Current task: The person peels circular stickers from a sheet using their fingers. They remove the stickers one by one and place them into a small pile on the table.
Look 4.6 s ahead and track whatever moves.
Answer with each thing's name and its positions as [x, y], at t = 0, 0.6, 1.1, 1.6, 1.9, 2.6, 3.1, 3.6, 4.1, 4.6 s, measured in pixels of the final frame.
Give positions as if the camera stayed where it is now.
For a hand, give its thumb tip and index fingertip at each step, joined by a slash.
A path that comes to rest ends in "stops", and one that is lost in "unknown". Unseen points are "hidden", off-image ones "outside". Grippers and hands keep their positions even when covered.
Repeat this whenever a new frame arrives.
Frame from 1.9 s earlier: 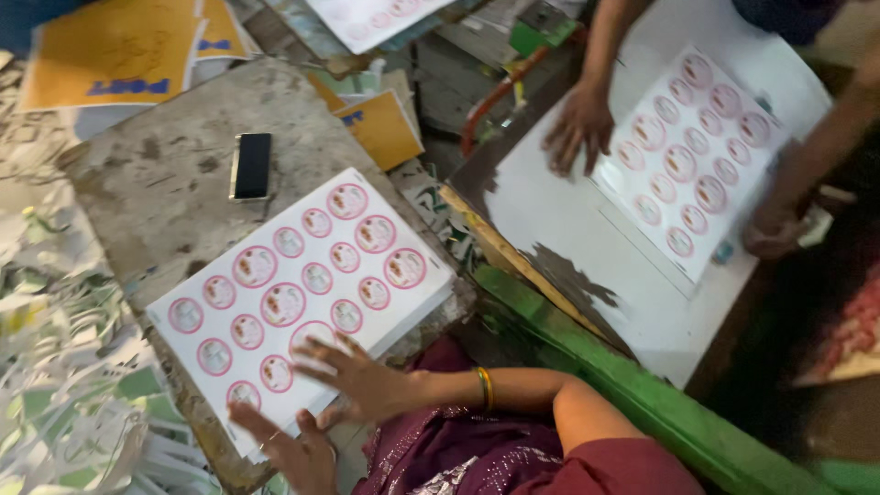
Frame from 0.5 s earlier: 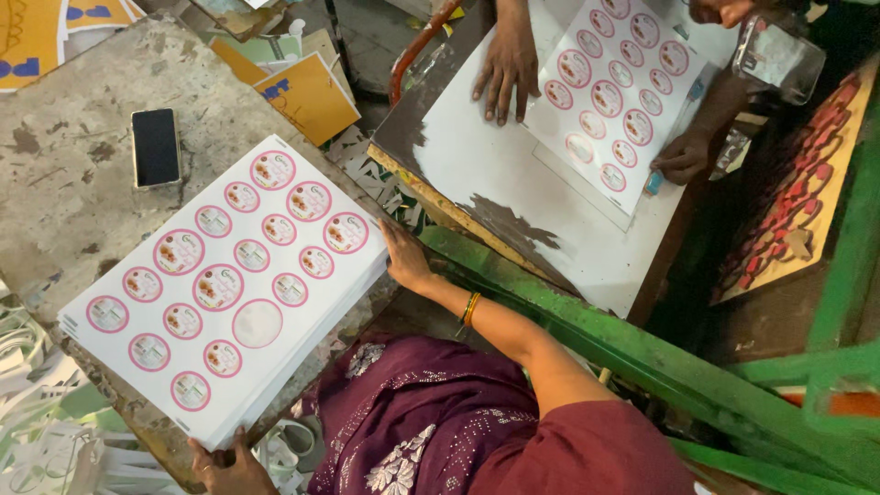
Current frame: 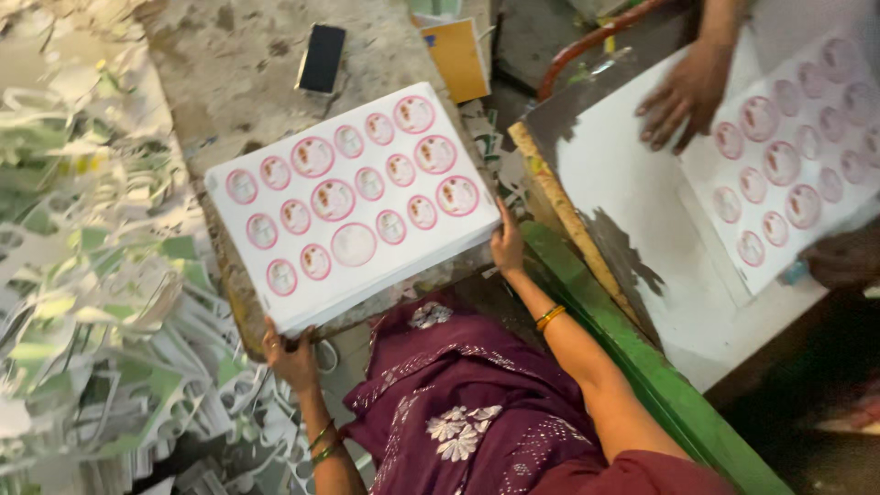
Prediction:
white sheet of pink round stickers: [352, 197] [350, 199] [345, 201] [350, 203] [351, 200] [350, 199] [350, 196] [351, 203] [371, 199] [360, 191]
round pink-rimmed sticker: [422, 212] [420, 209] [416, 210] [421, 215] [422, 212] [423, 213] [426, 212] [426, 215] [439, 218] [434, 208]
left hand: [313, 327]/[264, 315] [288, 322]/[265, 312] [293, 326]/[268, 319] [294, 330]/[268, 322] [292, 325]/[271, 318] [290, 329]/[277, 323] [292, 325]/[274, 316] [230, 256]/[227, 254] [225, 173]/[215, 171] [200, 188]/[168, 193]
right hand: [498, 226]/[499, 195] [493, 211]/[495, 197] [480, 218]/[489, 194] [484, 226]/[492, 201] [483, 223]/[492, 199] [493, 230]/[490, 197] [493, 230]/[494, 196] [482, 222]/[498, 190] [483, 221]/[504, 190] [487, 211]/[505, 184]

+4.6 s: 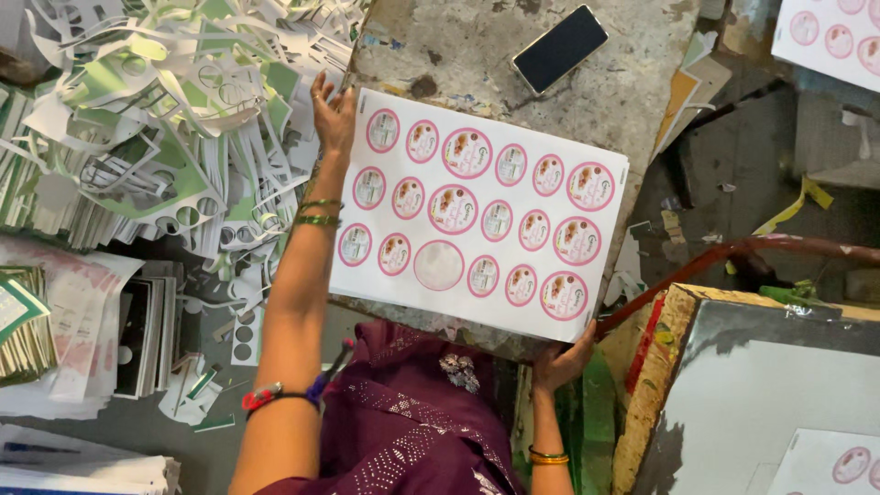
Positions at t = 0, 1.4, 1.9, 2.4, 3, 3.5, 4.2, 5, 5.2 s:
white sheet of pink round stickers: [477, 214] [461, 247] [458, 245] [456, 238] [451, 239] [460, 226] [453, 225] [433, 245] [421, 245]
round pink-rimmed sticker: [521, 285] [508, 307] [505, 306] [507, 300] [511, 300] [511, 289] [507, 287] [459, 316] [453, 305]
left hand: [350, 84]/[320, 64] [321, 300]/[308, 277] [319, 299]/[304, 274] [318, 299]/[302, 276] [324, 315]/[306, 294] [322, 297]/[305, 276] [317, 297]/[301, 277] [464, 357]/[467, 363] [463, 340]/[470, 339]
right hand: [561, 331]/[597, 321] [568, 363]/[580, 343] [558, 364]/[576, 344] [571, 362]/[581, 335] [550, 346]/[552, 326] [567, 333]/[571, 321] [557, 324]/[563, 314] [490, 372]/[467, 360] [504, 382]/[474, 367]

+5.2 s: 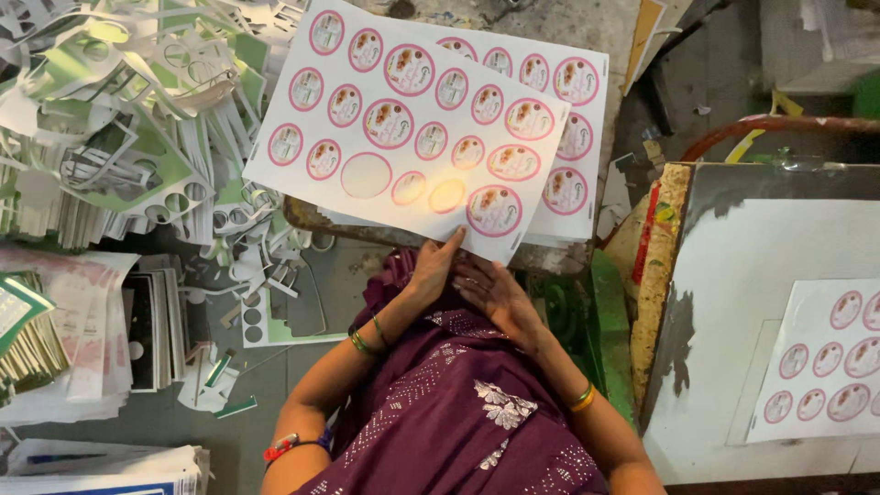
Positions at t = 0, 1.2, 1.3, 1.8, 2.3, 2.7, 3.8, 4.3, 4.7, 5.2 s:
white sheet of pink round stickers: [410, 133] [420, 128] [415, 138] [414, 145] [413, 156] [420, 149] [414, 146] [429, 147] [431, 151] [405, 111]
round pink-rimmed sticker: [447, 195] [462, 202] [461, 204] [466, 203] [473, 214] [473, 206] [468, 211] [475, 214] [500, 215] [518, 203]
left hand: [459, 233]/[467, 234] [447, 232]/[450, 225] [449, 236]/[451, 227] [450, 239]/[456, 233] [454, 248]/[453, 232] [446, 230]/[455, 226] [444, 241]/[454, 236] [440, 228]/[447, 225] [458, 243]/[464, 235] [474, 246]/[483, 234]
right hand: [502, 261]/[471, 255] [526, 212]/[532, 196] [531, 200]/[550, 177] [458, 241]/[462, 217] [466, 236]/[465, 226] [465, 235]/[467, 220] [462, 241]/[460, 225] [459, 240]/[465, 218] [472, 237]/[482, 224] [513, 243]/[518, 223]

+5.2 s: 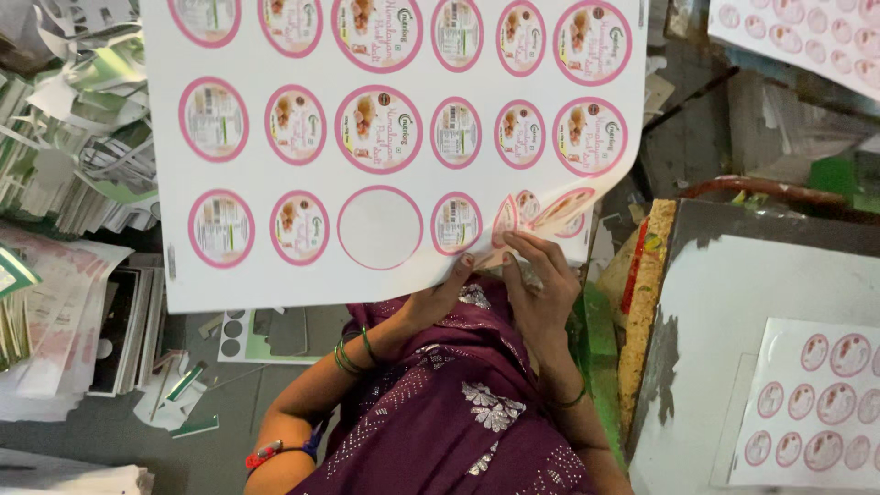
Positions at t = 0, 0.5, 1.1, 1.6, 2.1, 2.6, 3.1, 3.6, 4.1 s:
white sheet of pink round stickers: [406, 133] [494, 216] [419, 253] [394, 259] [391, 260] [365, 267] [404, 263] [417, 247] [420, 234]
round pink-rimmed sticker: [510, 220] [517, 263] [502, 246] [491, 228] [466, 229] [462, 247] [468, 259] [471, 232] [454, 218]
left hand: [467, 262]/[476, 251] [476, 298]/[483, 281] [496, 295]/[489, 268] [482, 275]/[474, 237] [472, 276]/[470, 254] [468, 287]/[469, 273] [460, 283]/[465, 271] [472, 277]/[471, 256] [482, 275]/[482, 245]
right hand: [508, 257]/[512, 237] [504, 325]/[513, 314] [509, 312]/[509, 299] [492, 268]/[492, 246] [475, 268]/[470, 245] [483, 274]/[469, 261] [477, 276]/[465, 256] [488, 248]/[484, 234] [473, 257]/[458, 237]

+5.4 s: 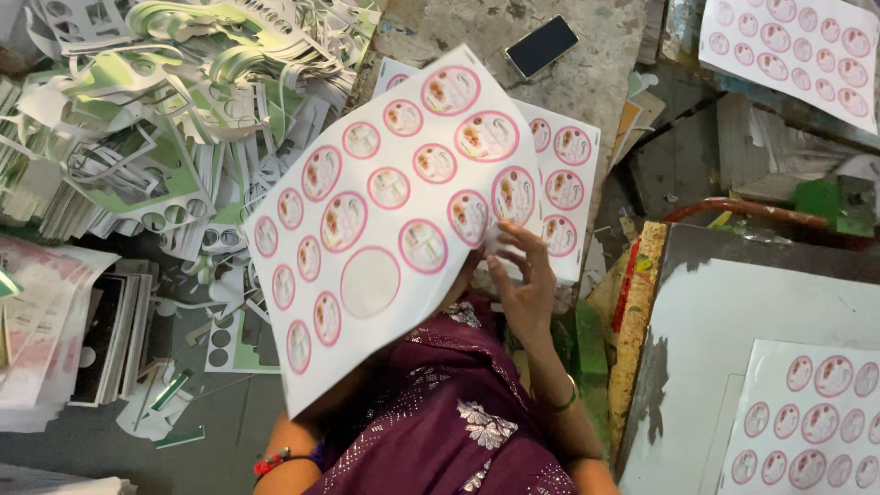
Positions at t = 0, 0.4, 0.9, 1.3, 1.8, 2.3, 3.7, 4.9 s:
white sheet of pink round stickers: [378, 206] [402, 171] [360, 181] [338, 188] [344, 187] [328, 193] [351, 185] [448, 161]
round pink-rimmed sticker: [469, 217] [465, 211] [400, 239] [382, 243] [381, 242] [394, 247] [465, 236] [514, 284]
left hand: [463, 252]/[467, 241] [454, 248]/[456, 240] [396, 260]/[402, 254] [382, 271]/[384, 270] [385, 264]/[385, 253] [387, 271]/[383, 256] [364, 248]/[380, 248] [459, 234]/[467, 233]
right hand: [493, 259]/[509, 229] [473, 251]/[480, 219] [408, 263]/[403, 235] [391, 249]/[389, 241] [389, 270]/[395, 254] [400, 233]/[412, 211] [474, 237]/[498, 217] [544, 251]/[529, 249]

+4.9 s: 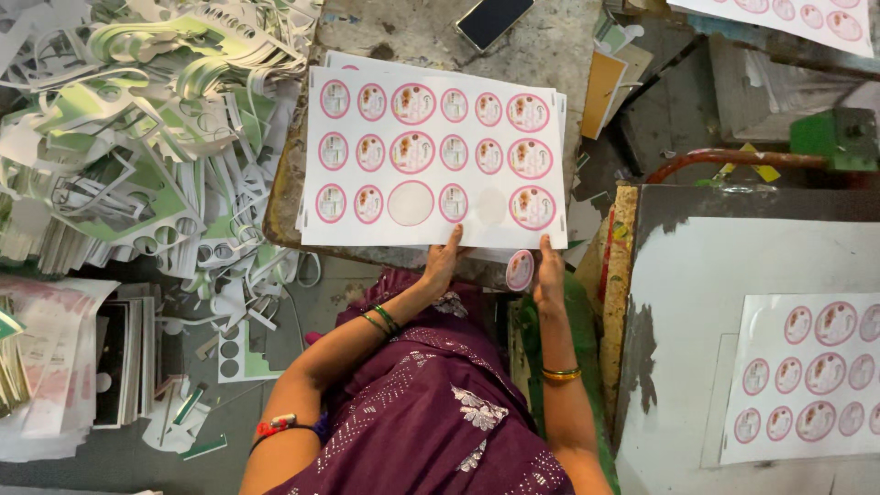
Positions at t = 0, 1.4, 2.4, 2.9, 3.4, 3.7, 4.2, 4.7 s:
white sheet of pink round stickers: [433, 157] [434, 152] [453, 156] stops
round pink-rimmed sticker: [520, 271] [545, 297] [542, 264] [464, 256] [444, 240] [476, 289] hidden hidden
left hand: [457, 228]/[466, 226] [308, 215]/[296, 194] [309, 190]/[310, 170] [461, 233]/[493, 213] [416, 212]/[464, 187] [420, 263]/[490, 229] [454, 286]/[516, 227] [485, 241]/[481, 185]
right hand: [546, 234]/[532, 234] [528, 275]/[562, 239] [568, 248]/[583, 209] [474, 269]/[509, 210] [518, 242]/[576, 200] [455, 435]/[517, 344] [462, 319]/[474, 285] [491, 272]/[476, 222]

